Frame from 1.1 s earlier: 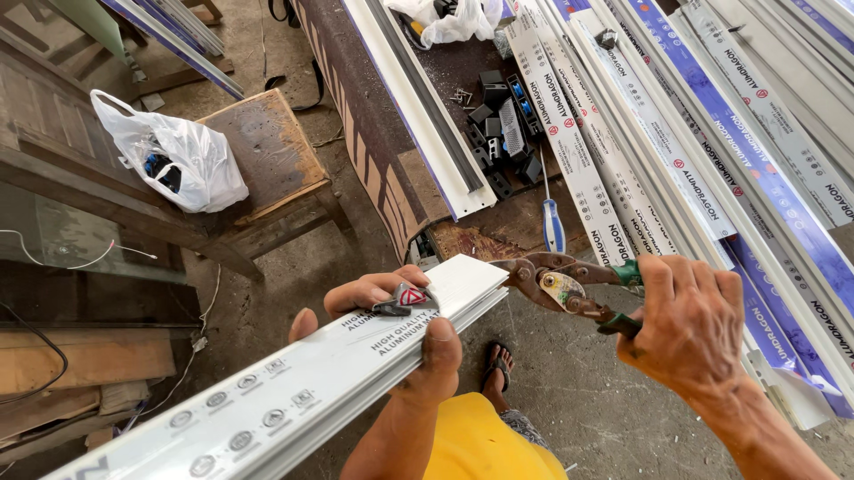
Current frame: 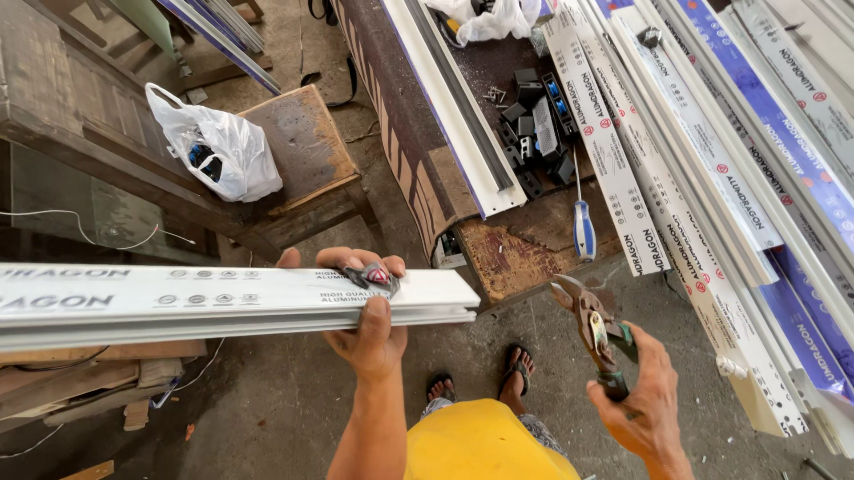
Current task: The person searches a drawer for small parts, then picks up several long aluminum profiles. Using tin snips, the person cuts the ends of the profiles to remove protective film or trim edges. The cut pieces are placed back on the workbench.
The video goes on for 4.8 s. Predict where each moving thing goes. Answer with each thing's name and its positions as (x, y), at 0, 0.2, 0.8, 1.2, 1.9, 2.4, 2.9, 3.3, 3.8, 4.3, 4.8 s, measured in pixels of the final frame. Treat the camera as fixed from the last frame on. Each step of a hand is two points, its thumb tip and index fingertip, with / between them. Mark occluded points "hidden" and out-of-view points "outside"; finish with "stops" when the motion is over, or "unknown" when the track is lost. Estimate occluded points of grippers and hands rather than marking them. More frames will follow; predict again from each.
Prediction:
white aluminum profile with printed film: (200, 301) (166, 286) (382, 322) (314, 241) (242, 260) (252, 309) (252, 346) (312, 363) (253, 344) (258, 338) (260, 351)
rusty green-handled tin snips: (596, 333) (604, 347) (590, 251) (582, 261) (591, 326) (591, 310) (574, 287) (573, 274) (569, 279) (576, 285) (574, 283)
left hand: (382, 301)/(297, 256) (387, 319)/(319, 260) (380, 341)/(405, 288) (333, 271)/(347, 217) (440, 276)/(380, 237) (463, 288)/(378, 255) (463, 290)/(374, 267) (456, 301)/(358, 287) (435, 284)/(344, 265) (442, 284)/(344, 264) (450, 285)/(336, 280)
right hand: (599, 385)/(632, 328) (594, 396)/(627, 337) (551, 321)/(549, 275) (531, 329)/(532, 277) (613, 373)/(645, 311) (649, 361)/(685, 285) (645, 311)/(660, 257) (646, 273)/(652, 247) (623, 305)/(645, 238) (641, 327)/(670, 251) (643, 303)/(669, 253)

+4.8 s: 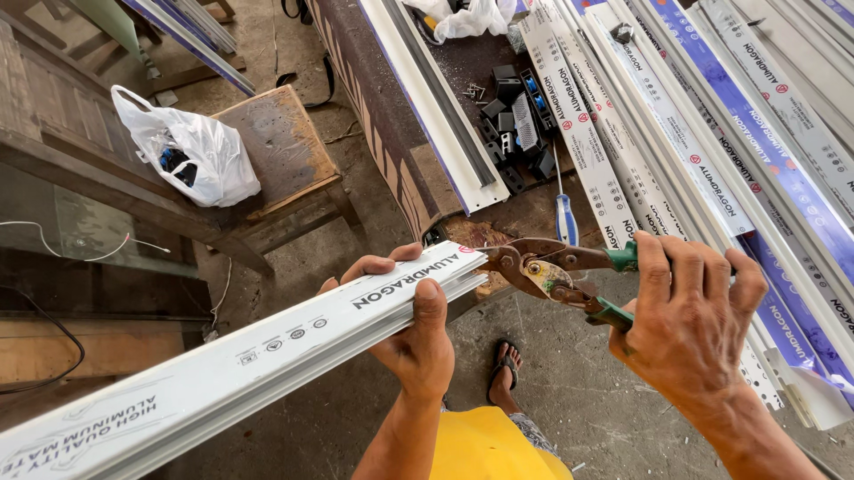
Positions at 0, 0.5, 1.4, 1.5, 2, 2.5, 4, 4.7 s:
white aluminum profile with printed film: (233, 373) (247, 385) (235, 313) (246, 309) (275, 294) (283, 315) (235, 275) (285, 249)
rusty green-handled tin snips: (558, 276) (542, 256) (584, 306) (581, 301) (576, 276) (567, 257) (391, 317) hidden
left hand: (427, 290)/(310, 293) (428, 283)/(315, 290) (416, 271)/(331, 248) (423, 270)/(336, 245) (463, 259)/(369, 233) (478, 251)/(375, 238) (328, 359)/(292, 335) (286, 368)/(270, 340)
right hand: (627, 291)/(648, 239) (596, 250)/(620, 243) (613, 364)/(646, 298) (618, 354)/(653, 289) (634, 309)/(659, 253) (605, 274)/(642, 258) (392, 331)/(387, 326) (429, 227)/(434, 235)

